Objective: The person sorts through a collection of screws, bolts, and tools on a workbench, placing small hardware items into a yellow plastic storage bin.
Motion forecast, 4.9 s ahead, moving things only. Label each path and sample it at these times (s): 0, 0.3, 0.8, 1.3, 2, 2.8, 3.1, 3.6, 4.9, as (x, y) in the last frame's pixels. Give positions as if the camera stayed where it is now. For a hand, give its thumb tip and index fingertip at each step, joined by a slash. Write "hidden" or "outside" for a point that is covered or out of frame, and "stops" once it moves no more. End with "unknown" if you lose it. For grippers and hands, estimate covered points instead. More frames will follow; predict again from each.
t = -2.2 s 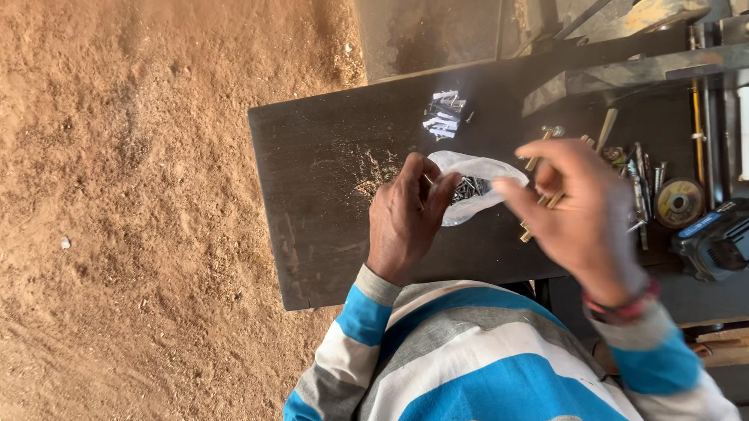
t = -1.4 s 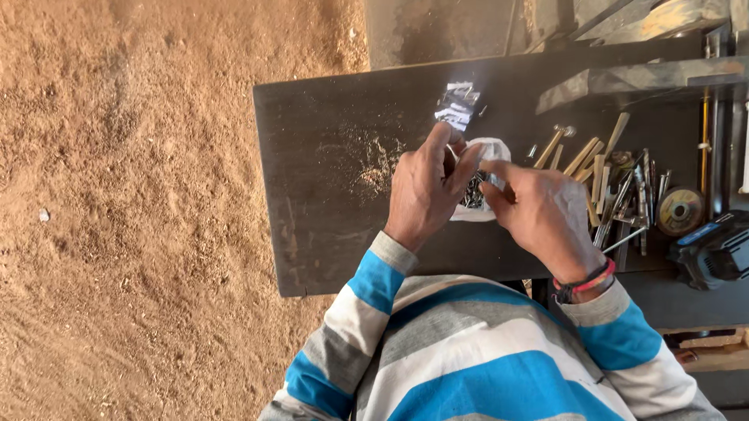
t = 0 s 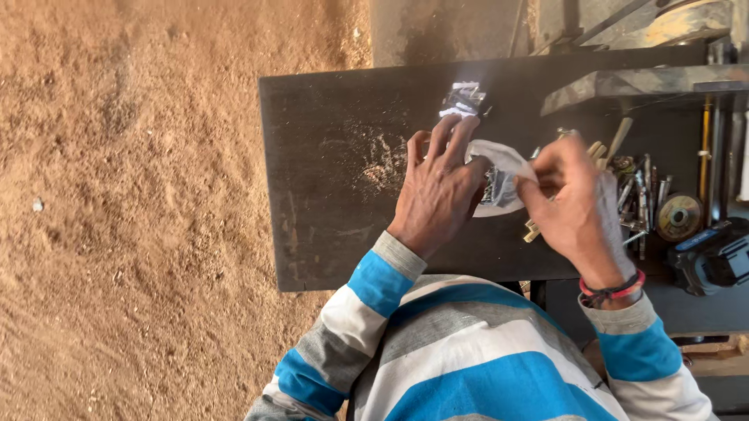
white plastic bag of screws: (494, 181) (491, 180) (476, 177) (497, 184) (497, 184) (497, 184) (497, 184) (492, 180) (462, 185)
long silver screw: hidden hidden hidden (505, 148) (521, 174) (535, 197) stops
thin metal bit: hidden hidden hidden (555, 177) (629, 230) hidden hidden hidden hidden
left hand: (481, 180)/(480, 167) (481, 181)/(481, 172) (473, 162)/(468, 150) (503, 156)/(516, 155) (621, 194)/(620, 188) (484, 169)/(486, 140) (475, 186)/(462, 164) (471, 178)/(479, 164) (440, 174)/(433, 154)
right hand: (518, 175)/(537, 162) (520, 185)/(507, 173) (484, 182)/(495, 176) (559, 182)/(560, 170) (642, 224)/(642, 220) (594, 191)/(591, 197) (516, 247)/(518, 235) (523, 193)/(552, 168) (497, 180)/(513, 160)

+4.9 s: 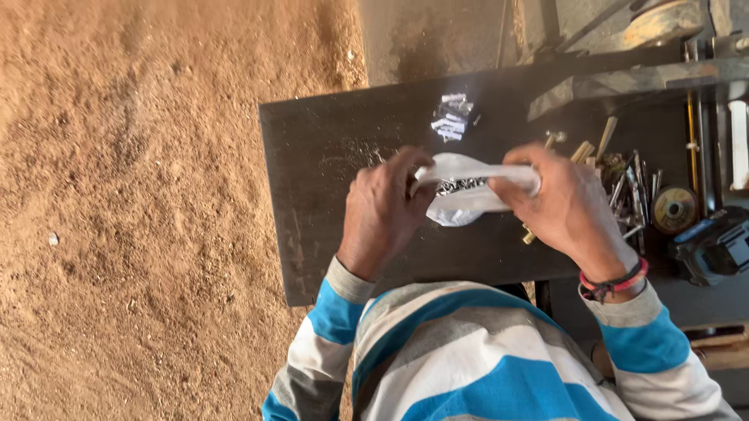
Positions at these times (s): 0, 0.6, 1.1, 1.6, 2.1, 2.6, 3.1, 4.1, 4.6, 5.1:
white plastic bag of screws: (461, 188) (461, 184) (439, 254) (550, 237) (669, 336) outside outside (691, 274) (503, 231) (479, 228)
left hand: (438, 179)/(430, 161) (437, 228)/(435, 233) (412, 190)/(407, 185) (570, 196)/(561, 194) (709, 330)/(695, 318) outside outside (730, 335)/(741, 312) (515, 233)/(514, 215) (471, 224)/(481, 219)
right hand: (495, 181)/(511, 161) (497, 133)/(476, 123) (579, 208)/(549, 223) (588, 275)/(587, 255) (727, 350)/(735, 344) outside outside (718, 332)/(733, 338) (527, 247)/(532, 233) (499, 217)/(505, 213)

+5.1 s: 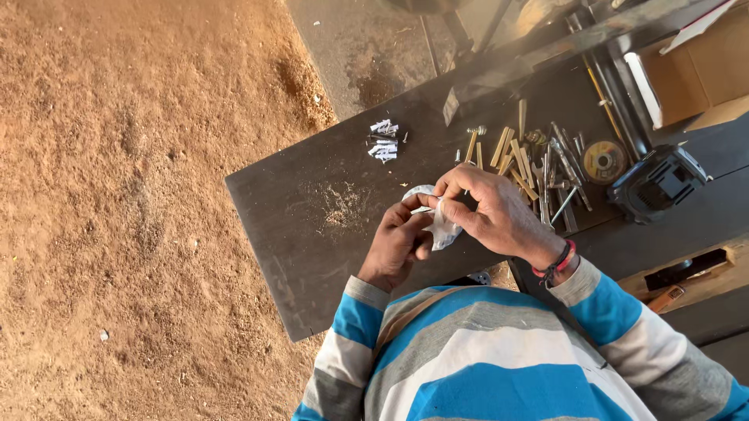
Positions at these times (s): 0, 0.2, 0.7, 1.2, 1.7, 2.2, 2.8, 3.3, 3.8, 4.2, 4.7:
left hand: (430, 216)/(437, 209) (432, 212)/(429, 202) (430, 213)/(423, 205) (423, 204)/(420, 199) (423, 205)/(434, 209) (434, 214)/(439, 204) (422, 211)/(412, 196) (414, 213)/(415, 198) (432, 221)/(421, 200) (432, 211)/(425, 224) (429, 212)/(408, 209)
right hand: (442, 204)/(450, 199) (447, 193)/(445, 189) (429, 187)/(432, 191) (435, 212)/(430, 194) (444, 212)/(441, 198) (448, 210)/(449, 203) (457, 211)/(472, 204) (460, 213)/(458, 201) (455, 215)/(462, 228) (454, 214)/(462, 233) (459, 207)/(460, 230)

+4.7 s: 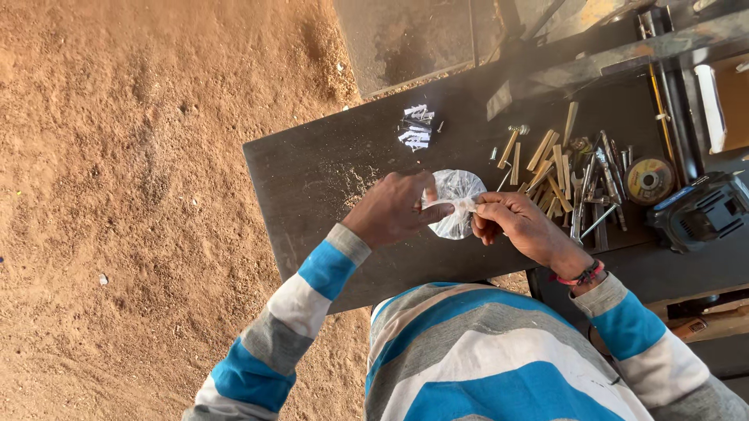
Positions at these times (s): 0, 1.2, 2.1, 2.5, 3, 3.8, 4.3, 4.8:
left hand: (450, 209)/(428, 202) (465, 212)/(465, 209) (449, 206)/(437, 208) (436, 201)/(433, 191) (440, 209)/(435, 203) (443, 197)/(438, 188) (447, 210)/(448, 198) (439, 199)/(440, 190)
right hand: (481, 206)/(479, 230) (456, 239)/(464, 234) (451, 190)/(452, 187) (444, 209)/(460, 192) (447, 216)/(458, 200) (462, 212)/(462, 199) (458, 215)/(466, 215) (457, 216)/(460, 204)

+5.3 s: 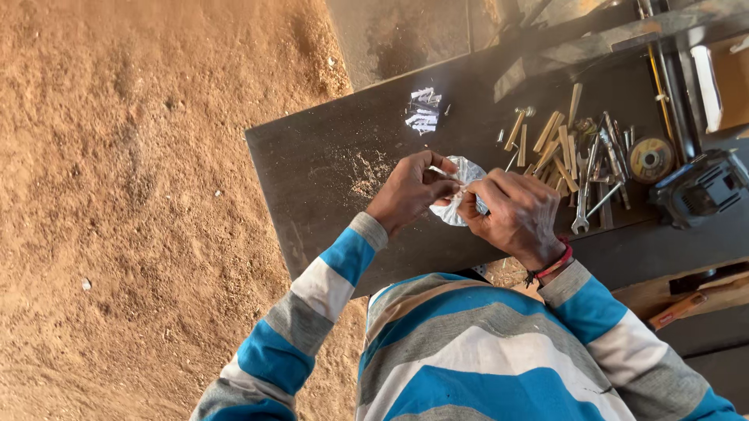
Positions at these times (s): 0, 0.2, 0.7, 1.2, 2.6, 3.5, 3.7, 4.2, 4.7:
white plastic bag of screws: (458, 191) (457, 188) (463, 193) (463, 185) (452, 186) (325, 201) (315, 217) stops
left hand: (452, 181)/(451, 171) (448, 181)/(448, 162) (459, 189)/(471, 159) (451, 180)/(464, 160) (436, 221)/(443, 150) (325, 232)/(306, 158) (372, 187)/(354, 132) (431, 162)/(414, 122) (422, 168)/(418, 139)
right hand: (464, 186)/(475, 193) (468, 188)/(476, 190) (471, 185)/(470, 194) (470, 194)/(482, 197) (461, 221)/(483, 166) (363, 213)/(361, 178) (462, 182)/(461, 166) (514, 160)/(533, 129) (496, 169)/(512, 136)

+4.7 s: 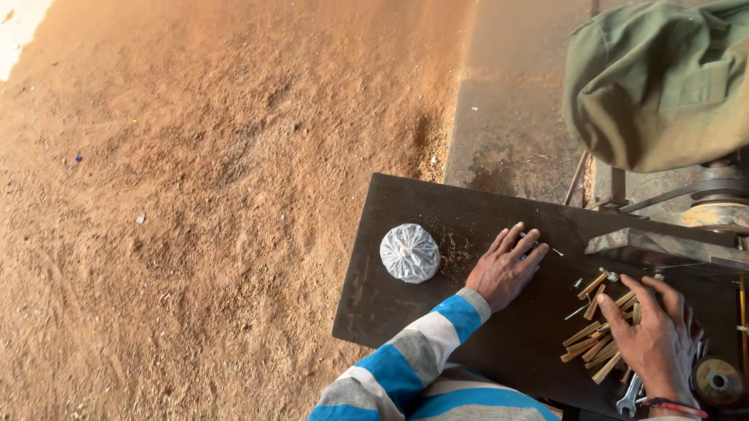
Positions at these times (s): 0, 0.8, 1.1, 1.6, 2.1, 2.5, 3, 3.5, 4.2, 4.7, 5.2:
steel drill bit: hidden hidden hidden hidden hidden hidden hidden hidden hidden (739, 400) outside
left hand: (535, 269)/(544, 245) (529, 278)/(539, 258) (526, 276)/(537, 261) (534, 282)/(546, 270) (558, 296)/(571, 269) (631, 338)/(636, 309) (719, 379)/(729, 373) (700, 381)/(695, 354) (666, 365)/(708, 342) (703, 341)/(707, 339) (691, 341)/(695, 325)
right hand: (601, 304)/(626, 285) (624, 297)/(637, 291) (621, 307)/(625, 298) (630, 316)/(636, 307) (692, 353)/(697, 337) outside (709, 411)/outside outside (739, 391)/(732, 407) outside/(734, 370) outside

